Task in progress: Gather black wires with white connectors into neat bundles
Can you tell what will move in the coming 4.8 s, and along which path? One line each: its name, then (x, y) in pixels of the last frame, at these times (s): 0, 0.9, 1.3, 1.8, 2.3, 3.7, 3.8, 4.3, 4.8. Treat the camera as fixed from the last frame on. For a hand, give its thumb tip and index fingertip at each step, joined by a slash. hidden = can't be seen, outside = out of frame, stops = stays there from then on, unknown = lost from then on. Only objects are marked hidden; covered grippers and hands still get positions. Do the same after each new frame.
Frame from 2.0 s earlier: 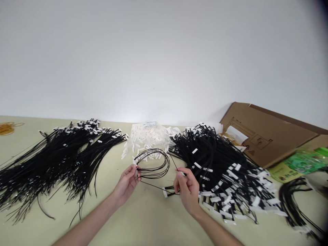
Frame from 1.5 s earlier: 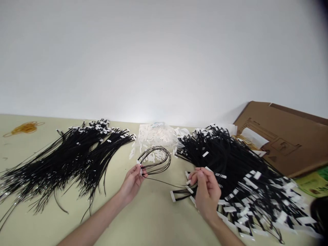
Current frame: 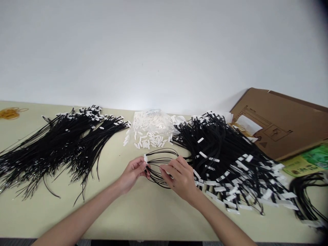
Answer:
black wire harness with white connectors: (160, 167) (160, 169) (161, 173) (161, 175) (161, 177) (163, 175) (163, 176) (179, 145) (231, 161)
left hand: (147, 163)/(149, 166) (148, 164)/(149, 169) (151, 168)/(152, 174) (152, 169)/(152, 175) (153, 172)/(153, 178) (154, 171)/(154, 177) (154, 174)/(155, 180) (129, 139)/(132, 141) (184, 135)/(180, 134)
right hand: (163, 168)/(161, 170) (163, 168)/(164, 173) (161, 170)/(159, 175) (159, 172)/(159, 176) (158, 174)/(156, 179) (158, 175)/(156, 170) (153, 176)/(155, 171) (324, 140)/(306, 161) outside

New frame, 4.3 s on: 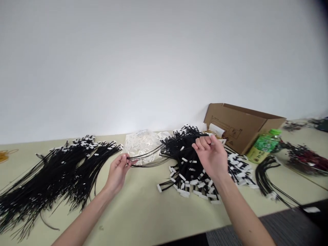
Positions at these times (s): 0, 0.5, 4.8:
black wire harness with white connectors: (156, 152) (185, 156) (190, 113)
left hand: (125, 156)/(127, 158) (157, 145)/(157, 146) (116, 129)/(119, 130)
right hand: (216, 135)/(215, 147) (260, 129)/(254, 149) (213, 92)/(209, 94)

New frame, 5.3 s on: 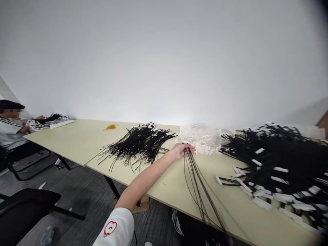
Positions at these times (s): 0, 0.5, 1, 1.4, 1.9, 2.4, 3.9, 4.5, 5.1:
black wire harness with white connectors: (199, 183) (193, 185) (197, 184) (201, 187) (209, 188) (208, 191) (209, 190) (208, 185) (206, 186)
small white plastic connector: hidden hidden hidden hidden (206, 159) (203, 160) (205, 159) (199, 154) (198, 154)
left hand: (191, 141)/(194, 142) (189, 158)/(191, 153) (192, 154)/(194, 156) (195, 158)/(197, 160) (202, 162)/(204, 166) (201, 162)/(203, 165) (204, 162)/(202, 164) (199, 157)/(201, 159) (200, 157)/(199, 159)

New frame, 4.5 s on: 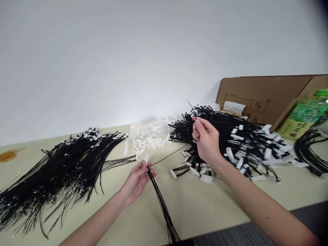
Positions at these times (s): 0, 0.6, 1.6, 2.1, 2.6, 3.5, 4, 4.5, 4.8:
small white plastic connector: (147, 159) (146, 158) (152, 161) (153, 163) (151, 160) (147, 158) stops
left hand: (148, 163)/(150, 164) (148, 163)/(148, 164) (151, 165)/(152, 170) (153, 167)/(154, 171) (151, 165)/(152, 167) (147, 162)/(147, 165) stops
right hand: (194, 122)/(190, 121) (163, 165)/(163, 166) (161, 165)/(159, 168) (162, 165)/(162, 170) (158, 174)/(154, 174) (184, 135)/(180, 131) (165, 159)/(167, 165) stops

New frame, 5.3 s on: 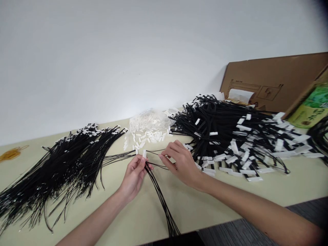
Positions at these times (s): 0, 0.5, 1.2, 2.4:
small white plastic connector: (145, 154) (151, 159) (146, 155) (148, 155)
left hand: (146, 159)/(146, 163) (152, 163)/(152, 167) (148, 160)/(149, 161) (150, 161)/(151, 158)
right hand: (162, 156)/(164, 160) (159, 163)/(161, 169) (157, 169)/(154, 169) (155, 167)/(152, 169)

